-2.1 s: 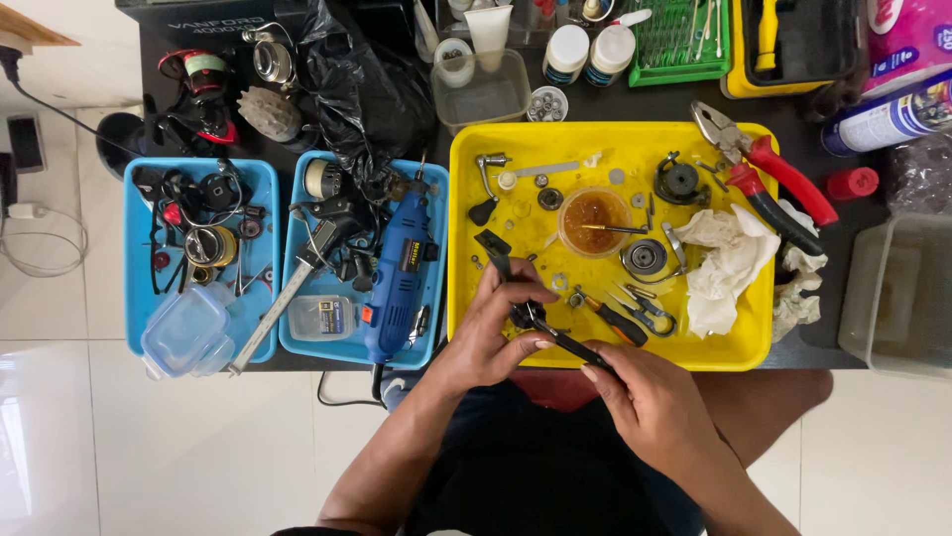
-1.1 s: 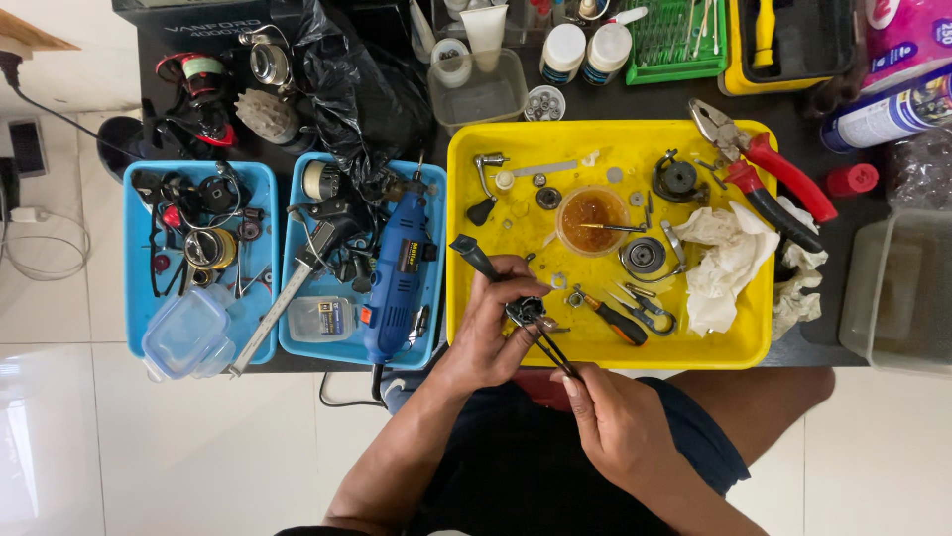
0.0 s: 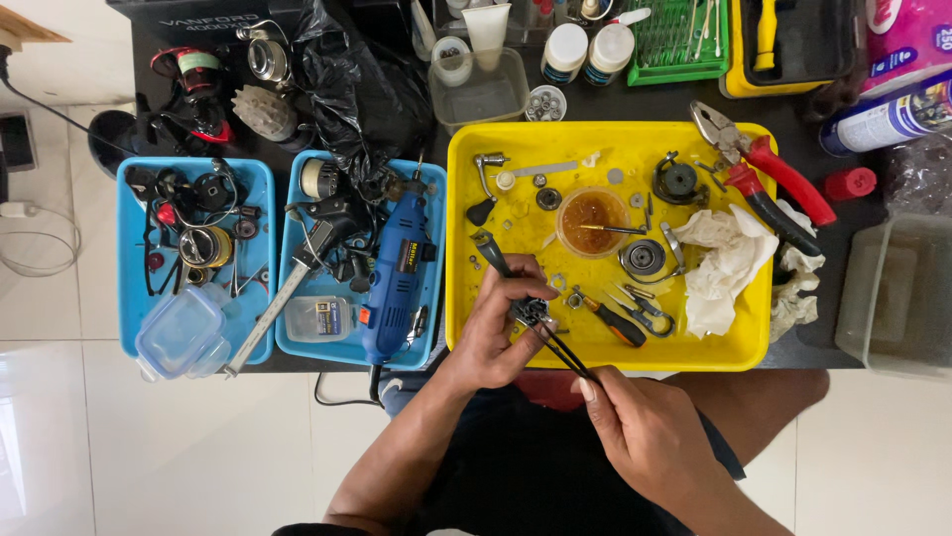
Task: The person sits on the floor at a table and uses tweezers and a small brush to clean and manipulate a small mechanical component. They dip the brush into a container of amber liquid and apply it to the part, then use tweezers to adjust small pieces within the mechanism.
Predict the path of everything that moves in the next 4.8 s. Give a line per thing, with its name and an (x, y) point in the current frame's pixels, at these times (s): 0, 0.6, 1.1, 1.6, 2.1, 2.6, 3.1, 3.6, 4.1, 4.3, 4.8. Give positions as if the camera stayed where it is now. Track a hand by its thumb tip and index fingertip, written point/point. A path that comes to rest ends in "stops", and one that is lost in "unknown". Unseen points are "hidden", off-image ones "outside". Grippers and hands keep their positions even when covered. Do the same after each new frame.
black tweezers: (567, 356) (567, 357) (574, 363) (572, 363) (574, 366) (577, 376) (605, 352) (574, 357) (572, 352) stops
left hand: (548, 321)/(550, 291) (543, 323)/(551, 295) (540, 320)/(541, 295) (544, 323)/(547, 299) (547, 327)/(551, 296) (546, 329)/(547, 307) (543, 376)/(541, 319) (542, 363)/(541, 319) stops
right hand: (585, 391)/(586, 390) (587, 394)/(582, 401) (599, 403)/(614, 413) (591, 400)/(611, 411) (595, 404)/(613, 417) (602, 417)/(615, 422) (636, 384)/(634, 353) (603, 393)/(599, 356) (592, 380)/(595, 349) (590, 375)/(594, 348) (590, 371)/(593, 344)

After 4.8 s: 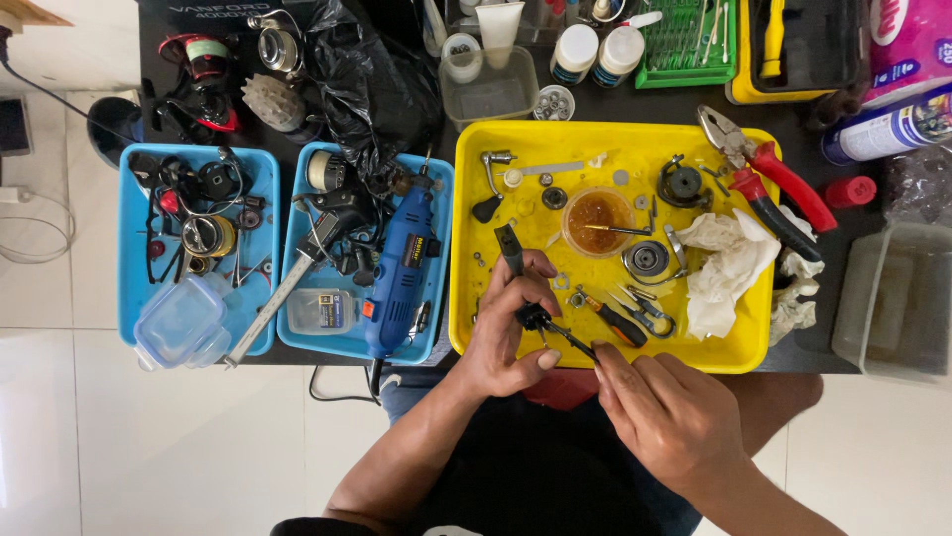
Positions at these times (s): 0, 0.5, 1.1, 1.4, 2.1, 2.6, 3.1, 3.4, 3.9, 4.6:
black fishing reel body: (527, 302) (522, 295) (537, 337) (539, 351) (543, 350) (546, 340) (541, 342) (540, 343) (530, 329) (533, 332)
black tweezers: (580, 345) (614, 342) (631, 377) (635, 396) (626, 417) (631, 411) (631, 414) (624, 418) (607, 395) (607, 392)
left hand: (551, 354)/(554, 313) (538, 350)/(551, 301) (537, 373)/(554, 357) (538, 381)/(557, 375) (538, 383)/(554, 365) (567, 376)/(560, 344) (559, 372)/(556, 346) (559, 369)/(552, 354) (573, 357)/(551, 329) (582, 350)/(563, 336)
right hand: (597, 370)/(601, 344) (648, 374)/(645, 346) (664, 404)/(659, 379) (669, 414)/(658, 387) (671, 433)/(661, 411) (676, 432)/(663, 401) (671, 432)/(658, 401) (661, 436)/(649, 406) (627, 420)/(619, 384) (627, 422)/(619, 389)

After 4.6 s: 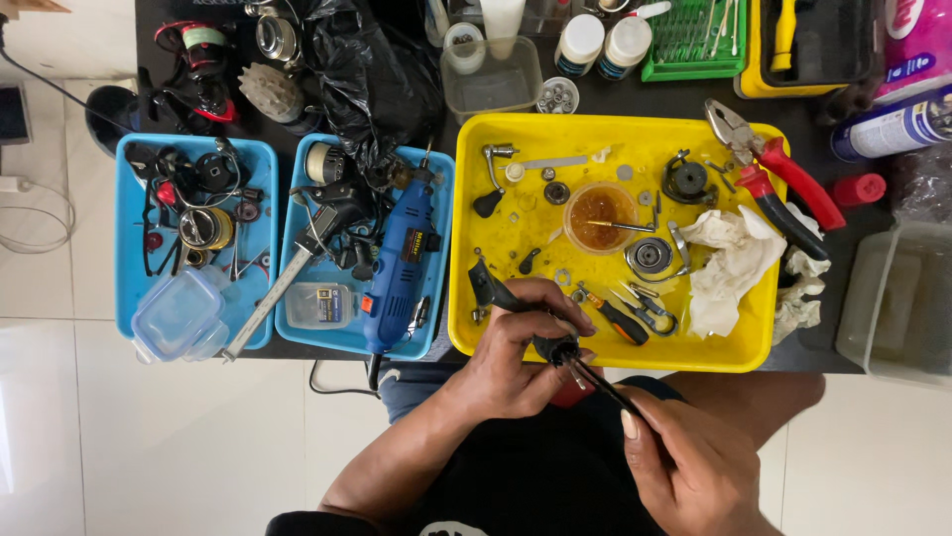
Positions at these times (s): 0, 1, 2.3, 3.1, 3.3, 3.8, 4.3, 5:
black fishing reel body: (538, 332) (538, 326) (541, 331) (538, 335) (539, 337) (546, 327) (554, 323) (548, 300)
black tweezers: (613, 393) (604, 379) (608, 390) (603, 404) (601, 401) (605, 381) (608, 373) (620, 353)
left hand: (589, 352)/(569, 336) (577, 343)/(555, 319) (567, 357)/(560, 329) (570, 359)/(557, 333) (567, 359)/(560, 333) (558, 353)/(567, 324) (573, 346)/(575, 317) (569, 326)/(576, 284)
right hand: (633, 424)/(625, 390) (631, 413)/(606, 384) (625, 424)/(623, 389) (630, 438)/(623, 404) (621, 435)/(619, 396) (629, 414)/(617, 387) (631, 404)/(618, 373) (643, 374)/(651, 405)

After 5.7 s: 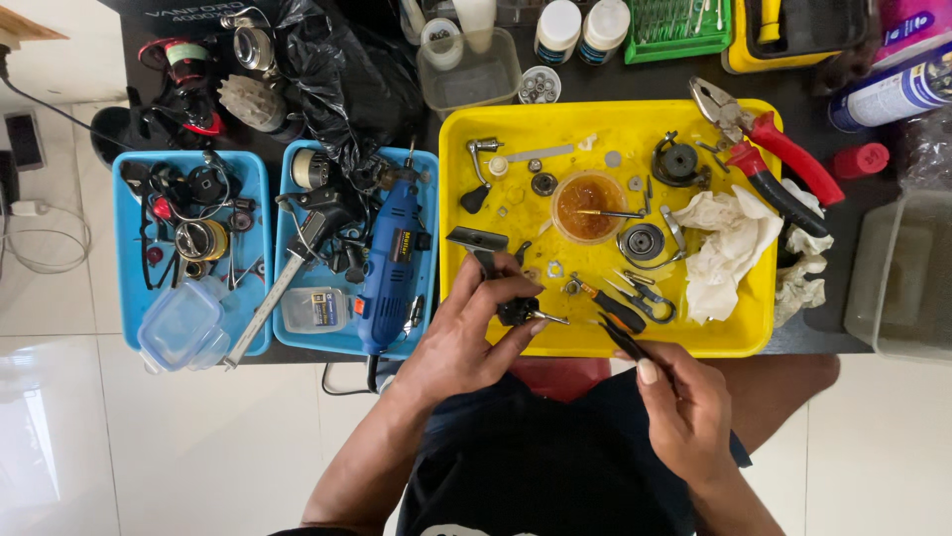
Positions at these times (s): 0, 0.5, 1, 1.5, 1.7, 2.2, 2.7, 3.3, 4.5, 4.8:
black fishing reel body: (506, 295) (516, 313) (531, 324) (549, 326) (554, 319) (535, 314) (484, 293) (462, 281) (410, 276) (417, 275)
black tweezers: (628, 344) (587, 369) (589, 362) (600, 355) (602, 354) (627, 367) (651, 301) (646, 300) (631, 301) (631, 301)
left hand: (540, 323)/(532, 282) (535, 348)/(545, 307) (536, 357)/(562, 317) (547, 362)/(578, 327) (564, 356)/(586, 321) (557, 347)/(564, 319) (509, 320)/(508, 290) (489, 305)/(484, 280) (441, 291)/(426, 282) (445, 289)/(440, 277)
right hand: (644, 365)/(624, 347) (607, 399)/(602, 364) (619, 386)/(610, 360) (629, 367)/(611, 357) (636, 348)/(612, 360) (658, 376)/(616, 377) (657, 313)/(652, 307) (647, 313)/(664, 288) (589, 256)/(592, 242) (626, 252)/(626, 241)

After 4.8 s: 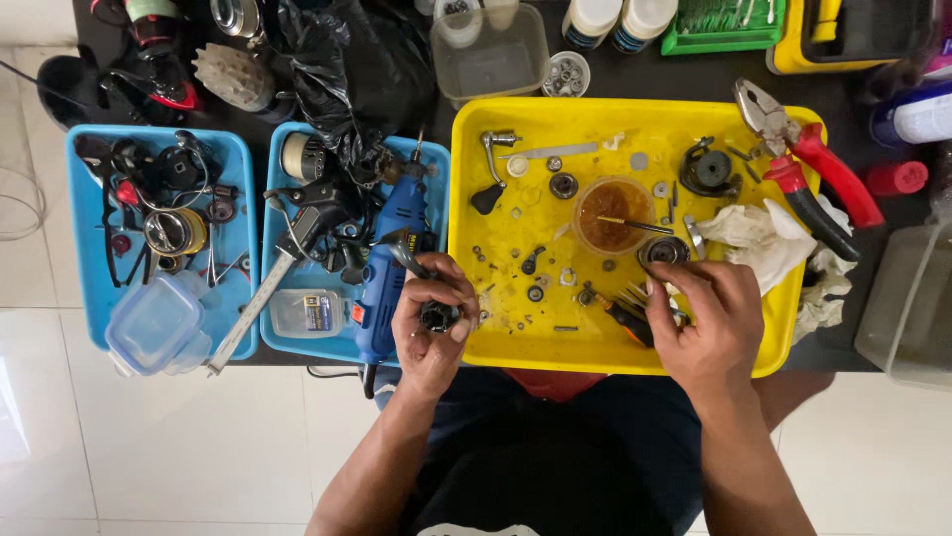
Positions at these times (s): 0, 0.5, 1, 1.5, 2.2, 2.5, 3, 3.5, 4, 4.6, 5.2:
black fishing reel body: (431, 301) (452, 306) (473, 303) (482, 311) (526, 348) (513, 337) (530, 325) (540, 318) (506, 287) (505, 278) (533, 279)
small thin brush: (637, 225) (637, 225) (637, 225) (637, 225) (637, 225) (637, 225) (637, 225) (637, 225) (645, 228) (671, 234) (661, 277)
small brass pinion gear: hidden hidden hidden (694, 304) (574, 352) (569, 350) (589, 323) (595, 319) (565, 294) (567, 271) (600, 275)
left hand: (463, 319)/(456, 302) (489, 314)/(479, 308) (506, 318)/(495, 306) (526, 322)/(509, 319) (580, 363)/(576, 343) (574, 346)/(563, 334) (583, 340)/(578, 326) (592, 328)/(589, 318) (553, 298)/(555, 289) (551, 279)/(555, 268) (584, 282)/(586, 274)
right hand: (655, 277)/(656, 265) (754, 292)/(760, 279) (700, 305)/(712, 295) (706, 322)/(722, 319) (578, 362)/(584, 352) (597, 346)/(610, 316) (609, 317)/(605, 304) (618, 321)/(612, 306) (647, 246)/(688, 232) (722, 245)/(714, 240) (702, 284)/(696, 276)

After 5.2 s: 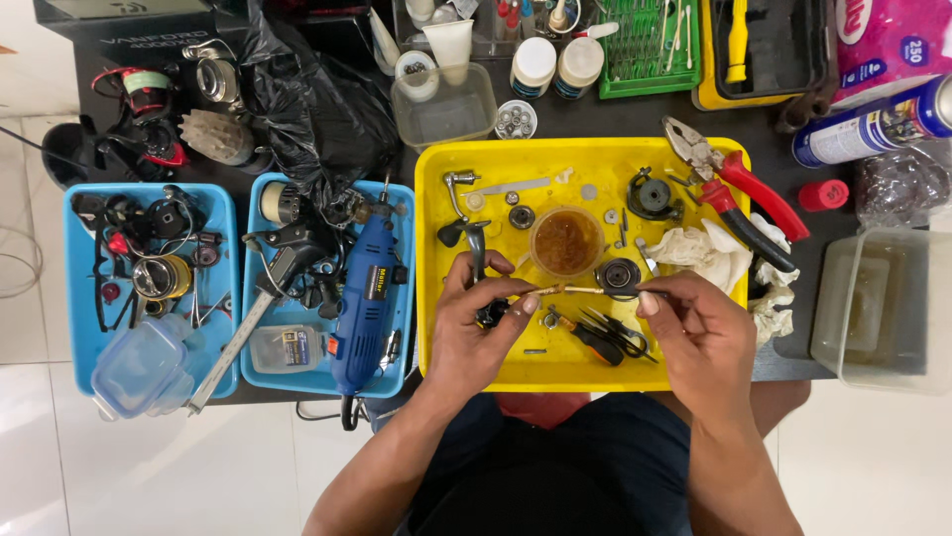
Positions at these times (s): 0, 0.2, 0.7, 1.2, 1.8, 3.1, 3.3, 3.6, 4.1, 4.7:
black fishing reel body: (485, 298) (487, 298) (476, 296) (464, 289) (477, 290) (481, 295) (480, 295) (484, 298) (484, 300) (471, 297)
small thin brush: (610, 292) (611, 300) (619, 302) (597, 251) (624, 275) (604, 300) (600, 303) (607, 300) (610, 300) (616, 296)
small brass pinion gear: (544, 290) (545, 292) (535, 289) (520, 279) (535, 281) (540, 291) (540, 290) (543, 297) (543, 299) (534, 295)
left hand: (531, 297)/(532, 290) (533, 298)/(534, 291) (521, 295)/(521, 289) (504, 286)/(504, 274) (520, 286)/(521, 282) (524, 287)/(527, 298) (525, 289)/(530, 298) (532, 302)/(532, 295) (537, 304)/(537, 290) (520, 300)/(523, 283)
right hand: (642, 295)/(637, 288) (641, 303)/(640, 296) (649, 315)/(651, 311) (602, 250)/(606, 244) (671, 273)/(653, 275) (640, 302)/(634, 302) (635, 308)/(628, 305) (644, 305)/(636, 299) (650, 301)/(644, 302) (649, 301)/(655, 316)

